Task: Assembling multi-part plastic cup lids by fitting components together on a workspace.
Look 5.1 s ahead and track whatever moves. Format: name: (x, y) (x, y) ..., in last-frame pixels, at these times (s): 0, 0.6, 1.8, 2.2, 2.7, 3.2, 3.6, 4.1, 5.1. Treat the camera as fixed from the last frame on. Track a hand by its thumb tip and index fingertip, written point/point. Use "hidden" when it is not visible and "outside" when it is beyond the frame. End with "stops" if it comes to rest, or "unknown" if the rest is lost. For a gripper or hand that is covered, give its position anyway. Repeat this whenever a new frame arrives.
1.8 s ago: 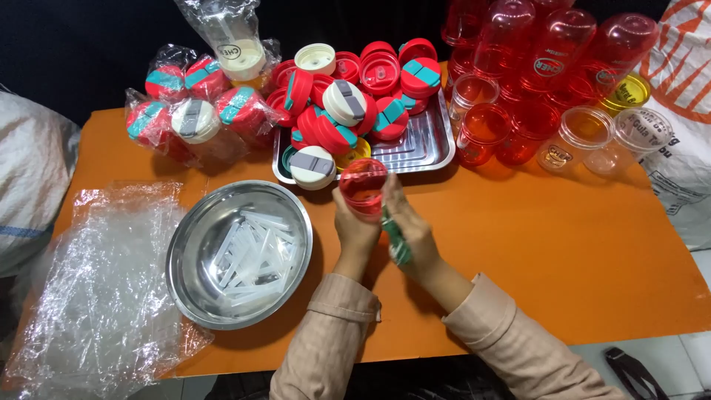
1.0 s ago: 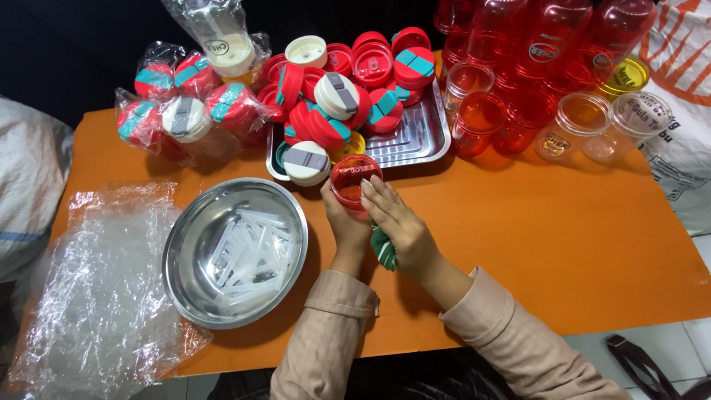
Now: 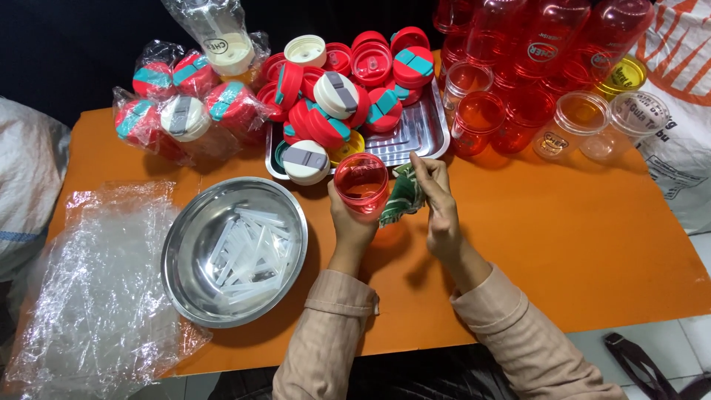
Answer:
red translucent plastic cup: (362, 187) (370, 187) (353, 185) (369, 204) (361, 181) (367, 177) (377, 186) (377, 186) (389, 186)
green leaf-patterned cloth: (403, 194) (396, 188) (372, 198) (382, 189) (382, 188) (403, 188) (399, 191) (391, 198) (385, 186)
left hand: (395, 193)/(348, 169) (396, 198)/(356, 168) (314, 181)/(325, 160) (324, 179)/(359, 170) (319, 182)/(357, 167) (390, 202)/(342, 173) (403, 200)/(362, 177) (391, 193)/(361, 170) (367, 180)/(387, 184)
right hand: (453, 235)/(414, 155) (399, 189)/(385, 180) (380, 215)/(362, 204) (397, 203)/(382, 195) (386, 205)/(375, 189) (402, 195)/(397, 172) (393, 196)/(386, 174) (381, 195)/(372, 167) (380, 204)/(371, 186)

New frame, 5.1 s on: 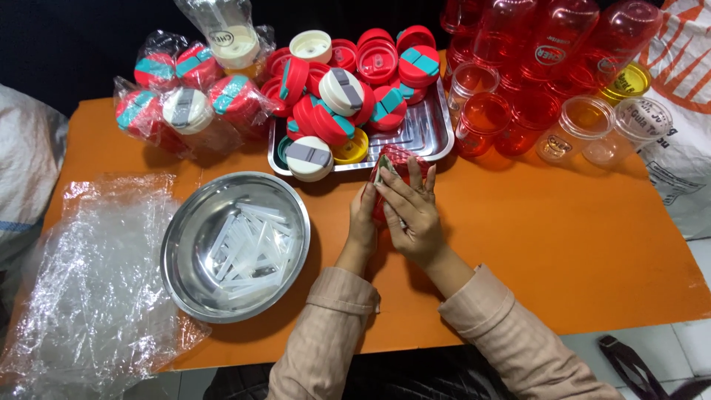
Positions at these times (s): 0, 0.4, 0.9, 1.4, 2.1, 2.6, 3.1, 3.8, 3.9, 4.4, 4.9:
red translucent plastic cup: (392, 184) (372, 166) (360, 185) (366, 189) (369, 194) (371, 192) (375, 201) (361, 189) (361, 186) (353, 181) (351, 185)
green leaf-patterned cloth: (389, 184) (382, 186) (374, 187) (384, 184) (393, 194) (393, 202) (415, 201) (411, 219) (411, 214) (370, 207) (376, 209)
left hand: (371, 178)/(390, 183) (356, 173)/(382, 170) (341, 180)/(377, 167) (339, 180)/(369, 166) (341, 177)/(375, 168) (349, 178)/(375, 168) (359, 192)/(367, 169) (343, 189)/(353, 169) (349, 189)/(348, 171) (326, 186)/(357, 174) (312, 184)/(362, 169)
right hand: (384, 203)/(375, 184) (360, 218)/(349, 201) (368, 216)/(357, 190) (389, 215)/(374, 182) (392, 217)/(379, 181) (384, 216)/(384, 182) (407, 191)/(379, 196) (400, 175)/(389, 201) (402, 180)/(388, 179) (367, 227)/(357, 205) (380, 228)/(368, 210)

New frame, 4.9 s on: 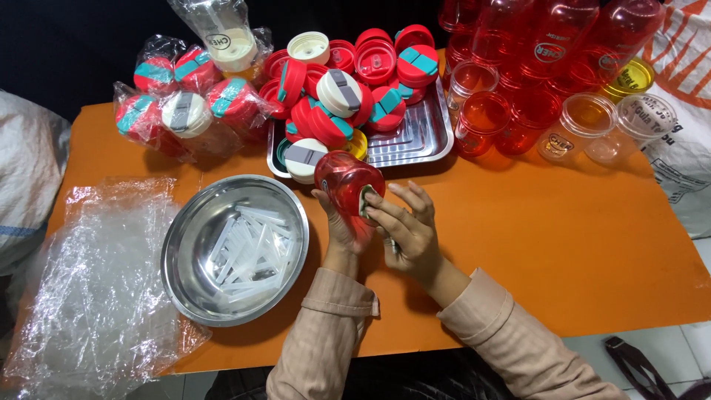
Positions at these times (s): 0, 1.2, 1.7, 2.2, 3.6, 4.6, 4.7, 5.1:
red translucent plastic cup: (349, 184) (357, 186) (347, 181) (357, 184) (370, 180) (382, 210) (384, 202) (394, 192)
green leaf-patterned cloth: (373, 209) (412, 200) (386, 201) (402, 191) (385, 201) (413, 194) (416, 192) (425, 174)
left hand: (310, 184)/(360, 168) (318, 181)/(357, 173) (318, 179)/(352, 169) (339, 178)/(357, 170) (394, 208)/(350, 167) (355, 205)/(381, 177) (354, 203)/(382, 178) (394, 215)/(383, 174)
right hand: (377, 227)/(365, 210) (411, 193)/(403, 183) (387, 207)/(372, 200) (401, 193)/(388, 182) (398, 200)/(378, 196) (422, 194)/(414, 182) (425, 189)/(418, 177) (433, 178)/(423, 166)

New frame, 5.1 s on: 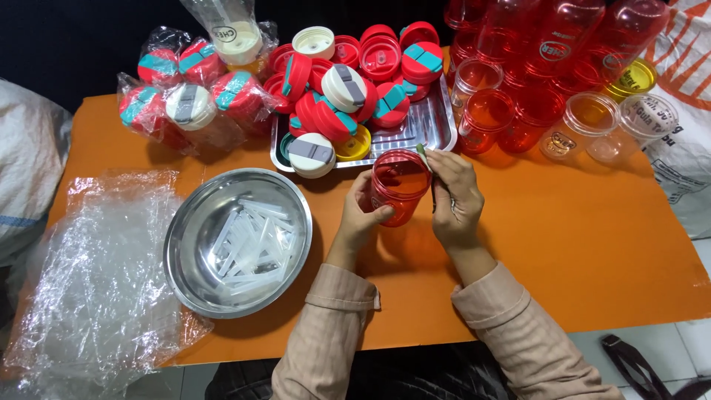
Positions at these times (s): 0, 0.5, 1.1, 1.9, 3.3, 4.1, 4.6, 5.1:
red translucent plastic cup: (398, 188) (377, 177) (394, 184) (387, 188) (386, 169) stops
green leaf-patterned cloth: (430, 170) (406, 176) (374, 177) (371, 174) (459, 193) (525, 178) stops
short clear plastic straw: hidden hidden hidden hidden hidden hidden (346, 192) (355, 165)
left hand: (398, 211)/(386, 170) (398, 195)/(356, 160) (397, 191)/(368, 172) (400, 202)/(373, 177) (422, 224)/(388, 190) (350, 217)/(342, 201) (351, 205)/(340, 190) (354, 186)/(345, 173)
right hand: (438, 173)/(428, 161) (416, 184)/(405, 167) (382, 206)/(371, 188) (395, 191)/(382, 178) (455, 181)/(450, 178) (358, 204)/(350, 188) (357, 194)/(344, 172) (361, 187)/(351, 156)

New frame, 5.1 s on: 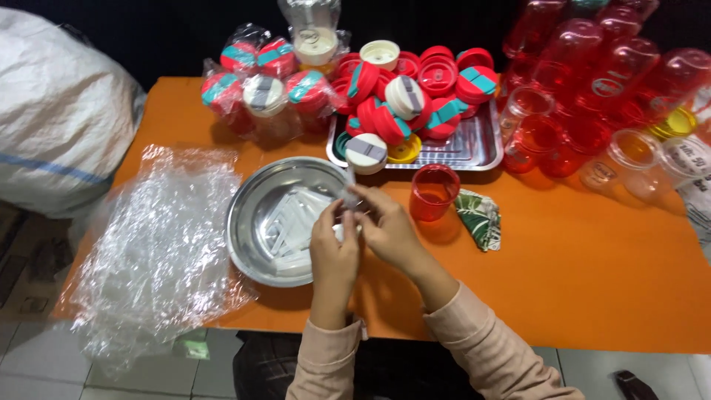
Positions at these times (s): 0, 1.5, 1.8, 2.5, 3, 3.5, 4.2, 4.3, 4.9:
green leaf-patterned cloth: (479, 219) (427, 223) (425, 190) (379, 214) (399, 197) (367, 216) (386, 192) (375, 207) (373, 204)
short clear plastic straw: (350, 193) (355, 184) (361, 189) (390, 213) (391, 215) (358, 221) (379, 207) (389, 213) (398, 207)
left hand: (348, 215)/(341, 201) (347, 198)/(359, 208) (347, 205)/(358, 221) (387, 216)/(383, 223) (382, 218)/(386, 230) (330, 203)/(350, 225) (367, 213)/(383, 217) (382, 218)/(395, 215) (376, 218)/(381, 226)
right hand: (356, 214)/(347, 184) (415, 227)/(413, 196) (420, 185)/(444, 154) (384, 222)/(381, 207) (418, 197)/(416, 189) (378, 228)/(377, 223) (397, 204)/(405, 188) (386, 220)/(389, 200) (374, 216)/(380, 209)

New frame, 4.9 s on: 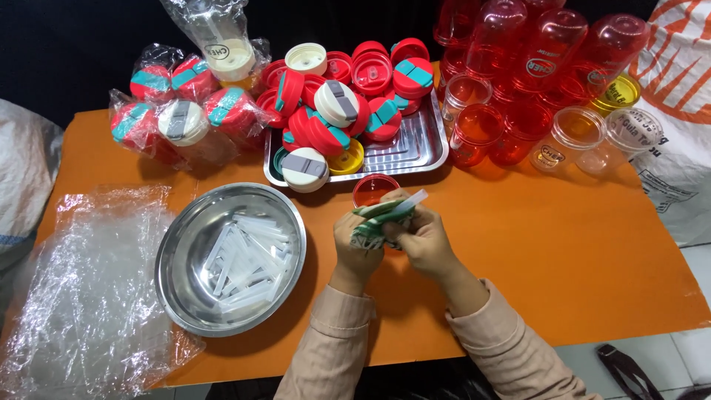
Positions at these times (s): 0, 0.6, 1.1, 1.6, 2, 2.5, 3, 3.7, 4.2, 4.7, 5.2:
green leaf-patterned cloth: (380, 221) (422, 202) (400, 199) (418, 196) (401, 208) (396, 198) (390, 204) (384, 220) (394, 224) (420, 212) (391, 219)
short clear plastic straw: (400, 209) (390, 207) (376, 207) (387, 210) (366, 206) (357, 206) (357, 210) (399, 204) (411, 204) (390, 211) (386, 211)
left hand: (377, 222)/(382, 229) (380, 214)/(380, 217) (373, 215)/(372, 212) (391, 215)/(384, 213) (366, 207)/(368, 204) (342, 210)/(368, 210) (342, 207)/(369, 215) (383, 211)/(379, 231) (381, 223)/(382, 236) (378, 209)/(378, 223) (373, 206)/(379, 217)
right hand: (375, 219)/(381, 211) (427, 185)/(422, 186) (402, 207)/(403, 199) (415, 189)/(415, 185) (403, 201)/(405, 203) (411, 191)/(421, 175) (410, 198)/(412, 175) (395, 209)/(392, 196) (401, 211)/(399, 206) (426, 191)/(421, 191) (396, 209)/(397, 198)

